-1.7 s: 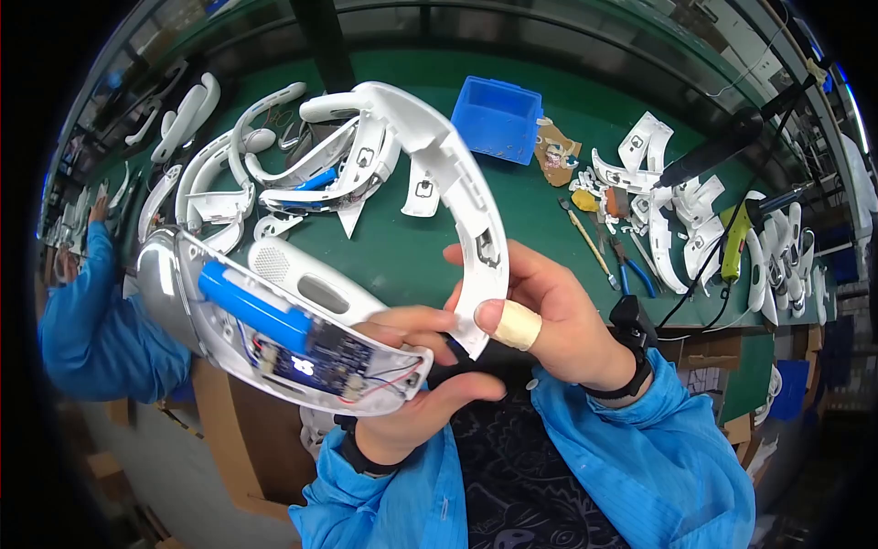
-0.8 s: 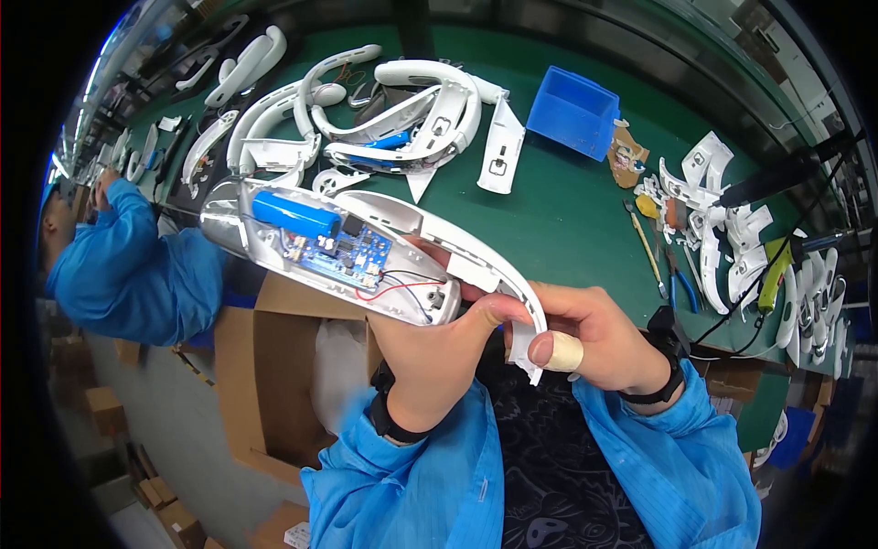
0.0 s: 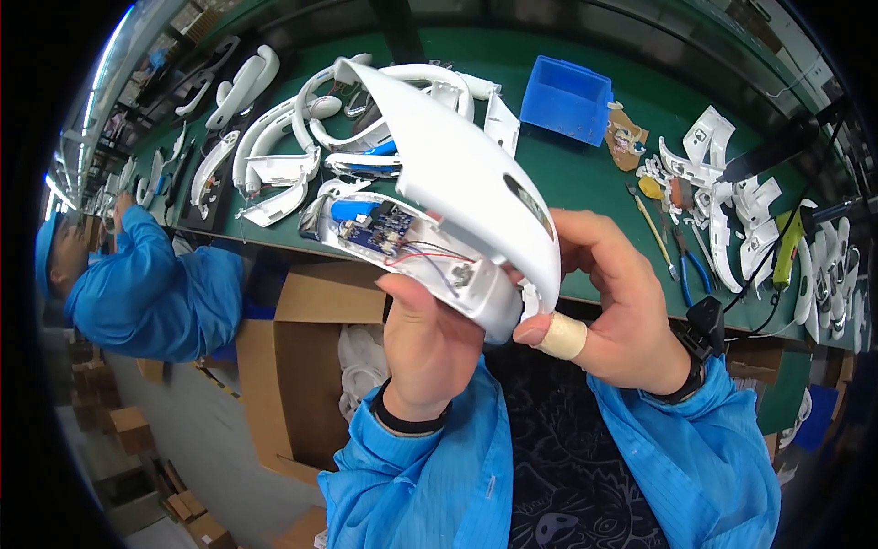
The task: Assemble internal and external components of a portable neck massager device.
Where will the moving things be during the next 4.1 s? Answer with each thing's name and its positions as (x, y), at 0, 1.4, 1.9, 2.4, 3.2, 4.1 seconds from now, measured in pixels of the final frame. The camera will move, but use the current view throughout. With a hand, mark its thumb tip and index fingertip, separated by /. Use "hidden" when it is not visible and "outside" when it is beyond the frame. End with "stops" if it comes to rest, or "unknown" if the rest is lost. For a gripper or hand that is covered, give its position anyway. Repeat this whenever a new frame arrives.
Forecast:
white U-shaped neck massager: (405, 254) (396, 270) (453, 287) (444, 308) (615, 251) (561, 275)
white curved cover with display slot: (466, 178) (452, 246) (480, 257) (496, 288) (629, 208) (584, 246)
small oval plate with blue film: hidden hidden (318, 214) (318, 214) (330, 208) (297, 203)
left hand: (358, 276)/(455, 206) (561, 338)/(528, 221) (478, 320)/(490, 198) (562, 364)/(524, 252) (346, 220)/(334, 211) (294, 206)/(301, 200)
right hand: (513, 331)/(528, 220) (542, 357)/(552, 230) (598, 338)/(578, 238) (588, 341)/(549, 260) (705, 243)/(630, 232) (656, 259)/(602, 272)

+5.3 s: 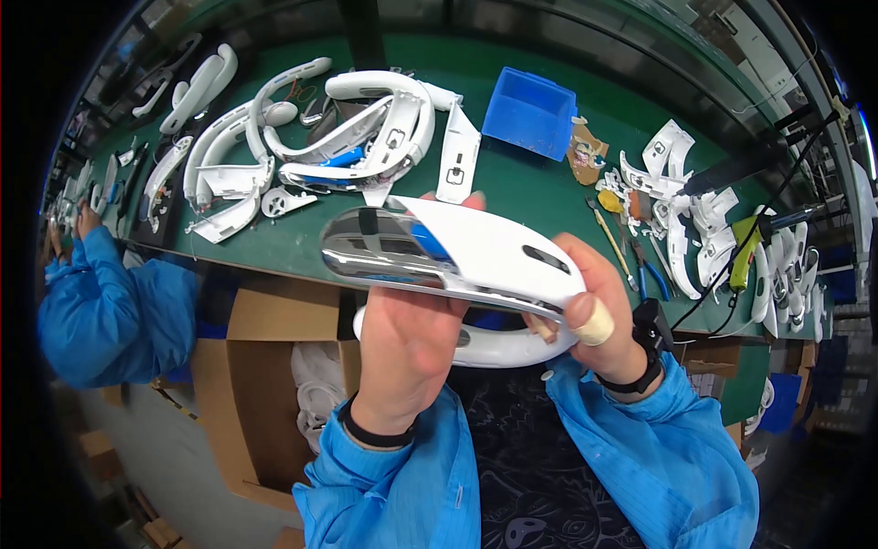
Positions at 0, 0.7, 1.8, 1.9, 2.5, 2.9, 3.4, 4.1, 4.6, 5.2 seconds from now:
white U-shaped neck massager: (446, 279) (451, 287) (458, 283) (452, 278) (462, 304) (446, 302) (451, 310) (450, 304) (452, 300) (451, 309)
white curved cover with display slot: (497, 251) (499, 259) (513, 255) (508, 256) (500, 270) (496, 270) (501, 281) (503, 273) (506, 270) (499, 277)
left hand: (438, 331)/(423, 197) (468, 308)/(442, 204) (511, 298)/(476, 217) (507, 295)/(471, 222) (504, 304)/(451, 224) (500, 301)/(443, 225) (510, 320)/(448, 225) (530, 327)/(463, 219) (525, 325)/(459, 220) (526, 334)/(470, 230)
right hand: (573, 303)/(535, 279) (530, 326)/(538, 247) (587, 315)/(550, 259) (607, 315)/(543, 259) (589, 260)/(541, 264) (533, 324)/(536, 268) (537, 347)/(537, 276) (537, 350)/(546, 264) (540, 342)/(548, 260) (531, 346)/(547, 266)

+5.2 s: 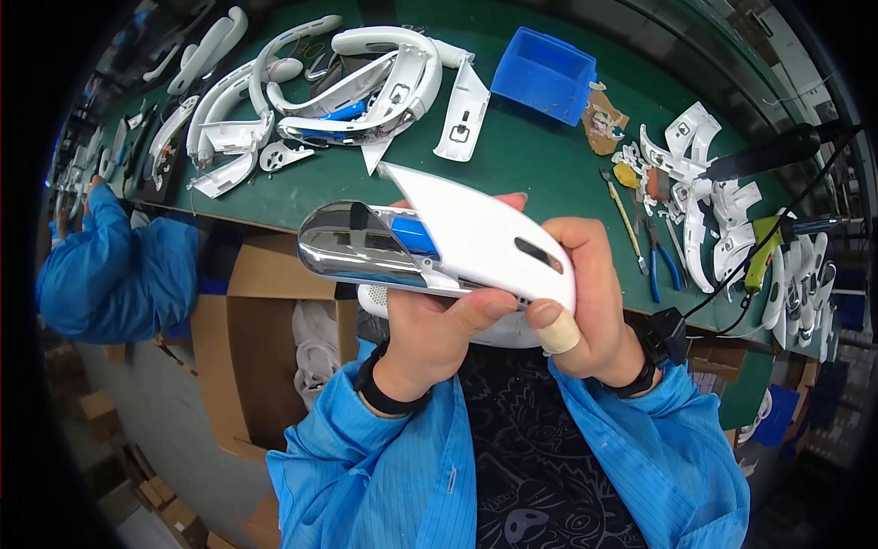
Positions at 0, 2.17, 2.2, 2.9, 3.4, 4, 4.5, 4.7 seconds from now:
white U-shaped neck massager: (425, 268) (420, 282) (419, 283) (430, 282) (418, 298) (388, 322) (382, 326) (383, 311)
white curved cover with display slot: (483, 236) (416, 314) (417, 316) (432, 313) (410, 324) (384, 341) (374, 348) (357, 320)
left hand: (502, 303)/(459, 183) (363, 270)/(382, 222) (360, 273)/(382, 225) (391, 266)/(406, 232) (314, 229)/(371, 217) (267, 201)/(331, 193) (273, 190)/(336, 188) (280, 174)/(343, 165)
right hand: (513, 319)/(542, 230) (455, 378)/(497, 326) (456, 376)/(497, 328) (450, 345)/(489, 321) (469, 364)/(482, 306) (474, 391)/(483, 340) (471, 402)/(477, 360) (475, 385)/(468, 338)

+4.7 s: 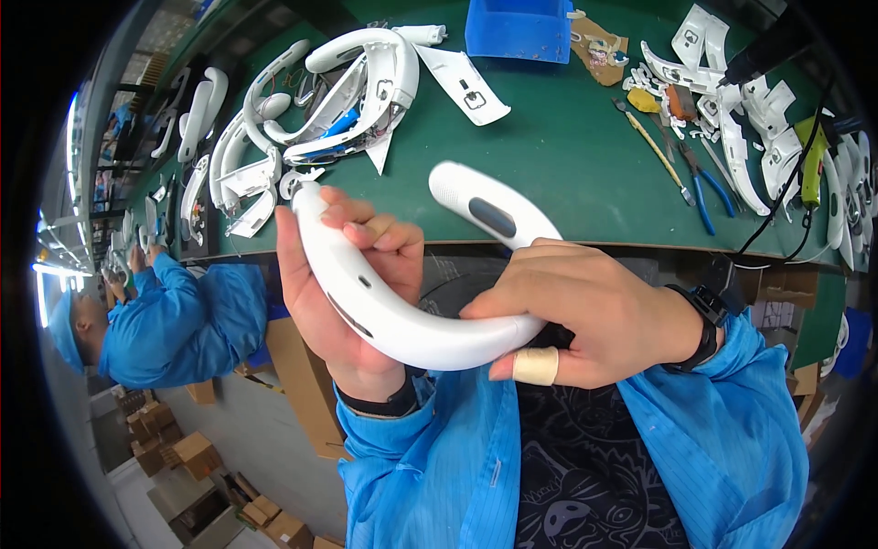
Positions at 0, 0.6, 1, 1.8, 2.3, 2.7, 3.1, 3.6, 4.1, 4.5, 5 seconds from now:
white U-shaped neck massager: (391, 313) (374, 265) (373, 268) (337, 318) (337, 317) (344, 325) (344, 299) (378, 294) (350, 310) (363, 267) (384, 246)
white curved cover with display slot: (368, 327) (436, 211) (413, 190) (368, 287) (359, 291) (359, 298) (387, 257) (363, 277) (344, 289) (376, 235) (402, 190)
left hand: (273, 215)/(323, 188) (276, 342)/(333, 130) (320, 435)/(306, 139) (236, 381)/(285, 279) (269, 400)/(314, 273) (285, 399)/(328, 271) (221, 369)/(274, 251) (305, 363)/(335, 253) (266, 362)/(309, 255) (214, 359)/(266, 249) (396, 332)/(371, 87)
right hand: (501, 369)/(484, 322) (553, 308)/(534, 137) (536, 240)/(481, 102) (453, 297)/(441, 246) (428, 315)/(419, 225) (433, 335)/(437, 253) (440, 323)/(432, 229) (460, 299)/(478, 218) (477, 295)/(482, 249) (473, 283)/(501, 241) (526, 236)/(508, 191)

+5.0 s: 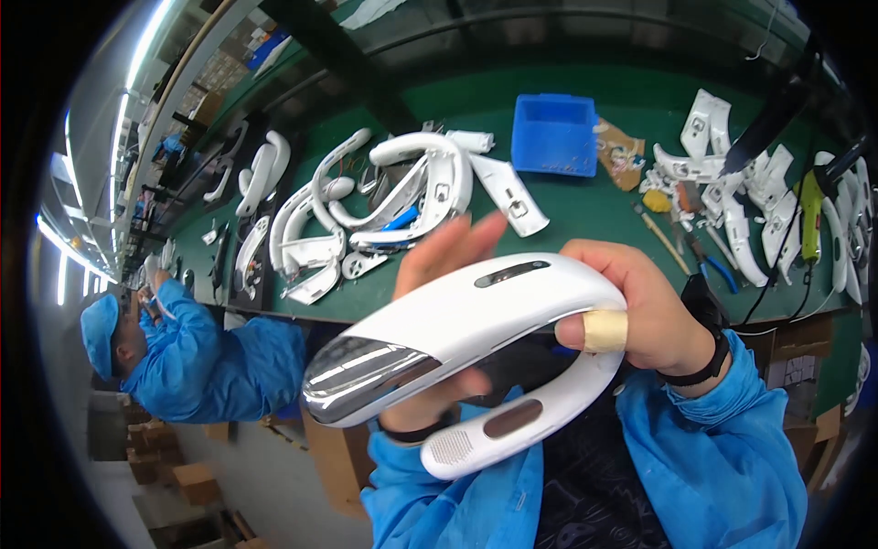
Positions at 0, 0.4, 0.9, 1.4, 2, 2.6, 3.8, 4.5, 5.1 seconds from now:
white U-shaped neck massager: (460, 336) (412, 317) (403, 316) (487, 375) (503, 254) (511, 252) (491, 263) (509, 260) (548, 253)
white curved cover with display slot: (473, 299) (419, 319) (411, 321) (492, 378) (532, 238) (590, 261) (576, 268) (590, 270) (598, 263)
left hand: (483, 387)/(447, 216) (312, 420)/(350, 285) (356, 375)/(389, 284) (441, 319)/(520, 301) (395, 323)/(387, 261) (441, 327)/(435, 265) (453, 323)/(445, 258) (465, 326)/(452, 265) (459, 322)/(455, 260)
right hand: (554, 332)/(543, 300) (509, 406)/(496, 315) (490, 444)/(481, 368) (545, 378)/(510, 275) (585, 351)/(562, 231) (609, 324)/(589, 243) (611, 333)/(596, 232) (615, 329)/(605, 245) (617, 335)/(605, 245)

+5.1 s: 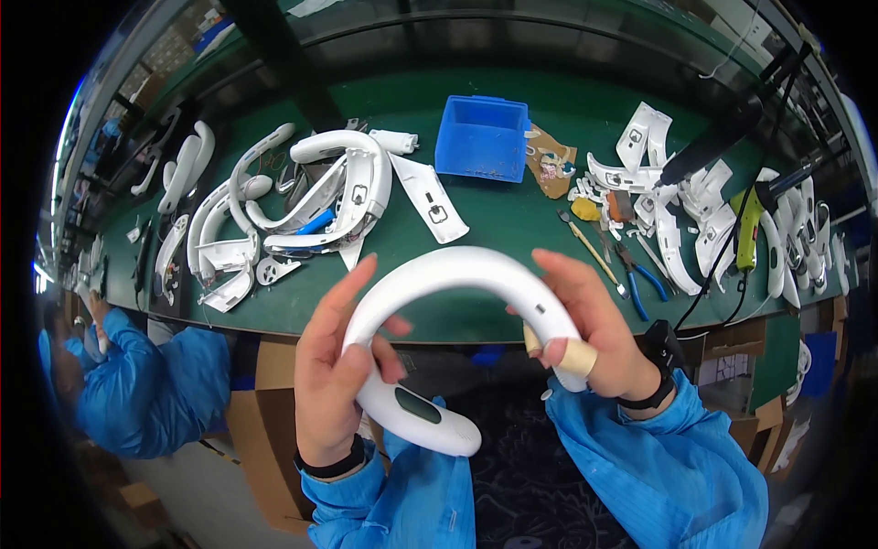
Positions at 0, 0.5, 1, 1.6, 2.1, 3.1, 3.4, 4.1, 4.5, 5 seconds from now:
white U-shaped neck massager: (473, 269) (510, 303) (486, 319) (541, 236) (543, 235) (533, 243) (528, 254) (534, 302) (533, 290) (529, 293)
white curved cover with display slot: (528, 281) (519, 364) (503, 373) (537, 202) (576, 189) (571, 185) (559, 181) (573, 173) (549, 167) (554, 171)
white plastic panel with button cutout: (429, 199) (432, 196) (415, 187) (404, 186) stops
left hand: (376, 343)/(374, 272) (457, 263)/(460, 230) (393, 249)/(393, 214) (531, 204)/(536, 183) (491, 141)/(488, 130) (520, 140)/(511, 137) (513, 125)/(505, 128) (588, 249)/(568, 233) (581, 228)/(570, 214) (575, 228)/(574, 223)
right hand: (547, 355)/(536, 261) (624, 302)/(574, 300) (596, 321)/(559, 327) (560, 365)/(578, 310) (561, 369)/(564, 329) (565, 365)/(567, 325) (565, 364)/(564, 324) (575, 368)/(571, 328) (734, 274)/(735, 250) (723, 145)/(723, 119)

